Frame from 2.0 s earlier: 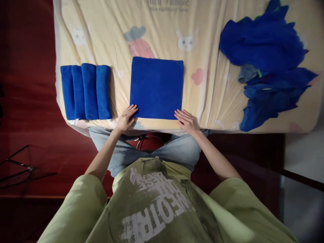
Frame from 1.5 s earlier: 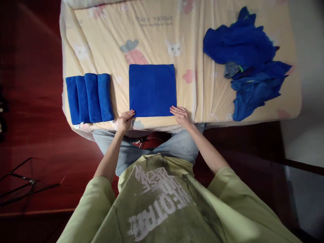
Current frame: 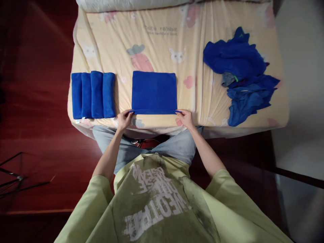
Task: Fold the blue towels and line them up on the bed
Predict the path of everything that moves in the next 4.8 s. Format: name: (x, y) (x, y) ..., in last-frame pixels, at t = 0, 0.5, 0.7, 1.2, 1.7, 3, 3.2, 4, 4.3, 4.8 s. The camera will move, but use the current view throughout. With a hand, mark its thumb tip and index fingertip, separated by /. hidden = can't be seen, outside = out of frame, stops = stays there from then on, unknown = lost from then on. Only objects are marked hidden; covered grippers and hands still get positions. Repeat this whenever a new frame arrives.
blue microfiber towel: (154, 92) (154, 92) (154, 92) (154, 92) (154, 92) (154, 92) (154, 92) (154, 95) (155, 103) (155, 101)
left hand: (132, 111)/(133, 111) (133, 105)/(133, 108) (134, 105)/(132, 109) (134, 104)/(132, 107) (134, 104)/(132, 107) (136, 115)/(140, 106) (136, 115)/(140, 106) (133, 114)/(140, 110) (133, 123)/(139, 119) (133, 118)/(136, 115)
right hand: (176, 112)/(175, 111) (173, 104)/(177, 109) (173, 103)/(180, 109) (174, 103)/(180, 110) (174, 103)/(179, 110) (175, 112)/(168, 107) (174, 114)/(169, 107) (177, 115)/(169, 111) (177, 123)/(169, 118) (177, 119)/(172, 115)

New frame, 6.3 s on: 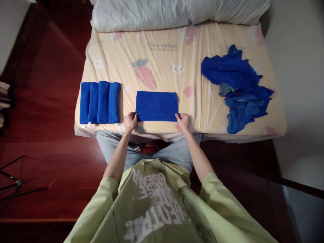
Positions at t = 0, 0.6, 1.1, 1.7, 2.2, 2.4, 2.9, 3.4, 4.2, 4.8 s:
left hand: (137, 114)/(136, 114) (136, 112)/(135, 113) (137, 114)/(138, 113) (139, 118)/(143, 112) (135, 124)/(140, 119) (137, 120)/(138, 117) (137, 112)/(136, 115) (137, 113)/(136, 114) (137, 112)/(135, 112) (140, 120)/(143, 110)
right hand: (176, 114)/(177, 118) (176, 113)/(178, 116) (176, 115)/(175, 112) (176, 120)/(171, 113) (179, 125)/(172, 120) (179, 122)/(174, 117) (176, 110)/(178, 114) (175, 108)/(179, 114) (175, 109)/(177, 110) (176, 118)/(171, 110)

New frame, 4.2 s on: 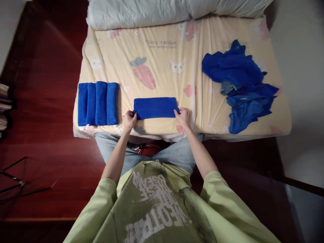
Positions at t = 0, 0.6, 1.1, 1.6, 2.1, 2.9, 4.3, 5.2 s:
blue microfiber towel: (155, 108) (155, 107) (155, 112) (155, 113) (155, 111) (155, 112) (128, 136) (85, 110)
left hand: (136, 113)/(134, 113) (139, 121)/(142, 110) (135, 124)/(142, 116) (135, 122)/(137, 117) (134, 113)/(134, 113) (134, 111)/(132, 110) (113, 157)/(111, 148) (84, 129)/(86, 125)
right hand: (174, 109)/(177, 110) (176, 118)/(170, 110) (178, 123)/(170, 115) (178, 122)/(172, 116) (175, 111)/(176, 113) (174, 109)/(178, 106) (144, 117)/(141, 117) (80, 87)/(81, 89)

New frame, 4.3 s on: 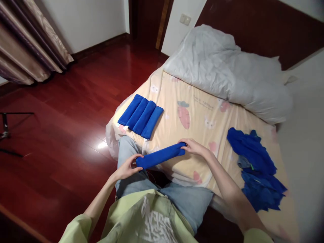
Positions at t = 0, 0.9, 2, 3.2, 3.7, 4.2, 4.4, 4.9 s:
blue microfiber towel: (160, 155) (132, 112) (134, 104) stops
long blue microfiber towel: (252, 151) (252, 151) (252, 151) (252, 148) (263, 149) (210, 170) (220, 172) (204, 173)
left hand: (142, 167)/(143, 157) (124, 126)/(128, 124) (146, 133)/(153, 128) (195, 161)/(193, 161) (194, 162)/(193, 161) (197, 162)/(194, 161) (198, 163)/(196, 162) (221, 179)/(223, 173)
right hand: (182, 147)/(178, 145) (141, 96)/(139, 97) (173, 150)/(168, 149) (268, 166)/(266, 167) (294, 167)/(290, 173) (212, 201)/(209, 203) (235, 202)/(231, 207) (231, 197)/(223, 192)

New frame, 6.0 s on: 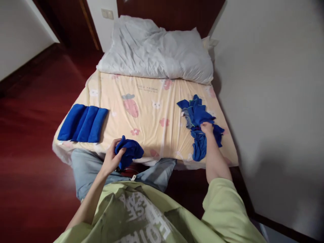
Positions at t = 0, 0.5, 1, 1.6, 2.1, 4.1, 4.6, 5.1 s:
long blue microfiber towel: (129, 151) (135, 170) (132, 166) (110, 140) (105, 159) (57, 182) (59, 179) (112, 150)
left hand: (125, 147)/(124, 141) (126, 173)/(129, 167) (130, 159)/(129, 159) (90, 121)/(86, 117) (78, 146)/(77, 144) unknown
right hand: (202, 122)/(202, 121) (138, 174)/(133, 164) (135, 167)/(137, 158) (124, 169)/(124, 162) (125, 160)/(121, 157) (122, 173)/(120, 171) (141, 161)/(138, 159) (186, 146)/(187, 146)

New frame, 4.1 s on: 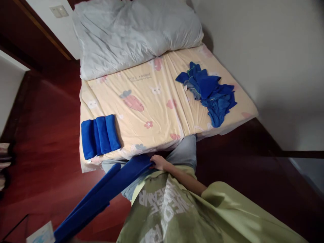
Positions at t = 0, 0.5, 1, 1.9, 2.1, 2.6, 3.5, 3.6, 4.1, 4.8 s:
long blue microfiber towel: (104, 194) (104, 191) (142, 148) (166, 124) (166, 123) (159, 125) (160, 120) stops
right hand: (154, 166)/(151, 165) (166, 149)/(162, 148) (207, 117)/(207, 116) (250, 89)/(249, 90) (226, 91)/(226, 90) (193, 96)/(193, 97) (178, 102)/(182, 98) (179, 102)/(184, 99) (181, 104)/(186, 99) (192, 118)/(196, 113)

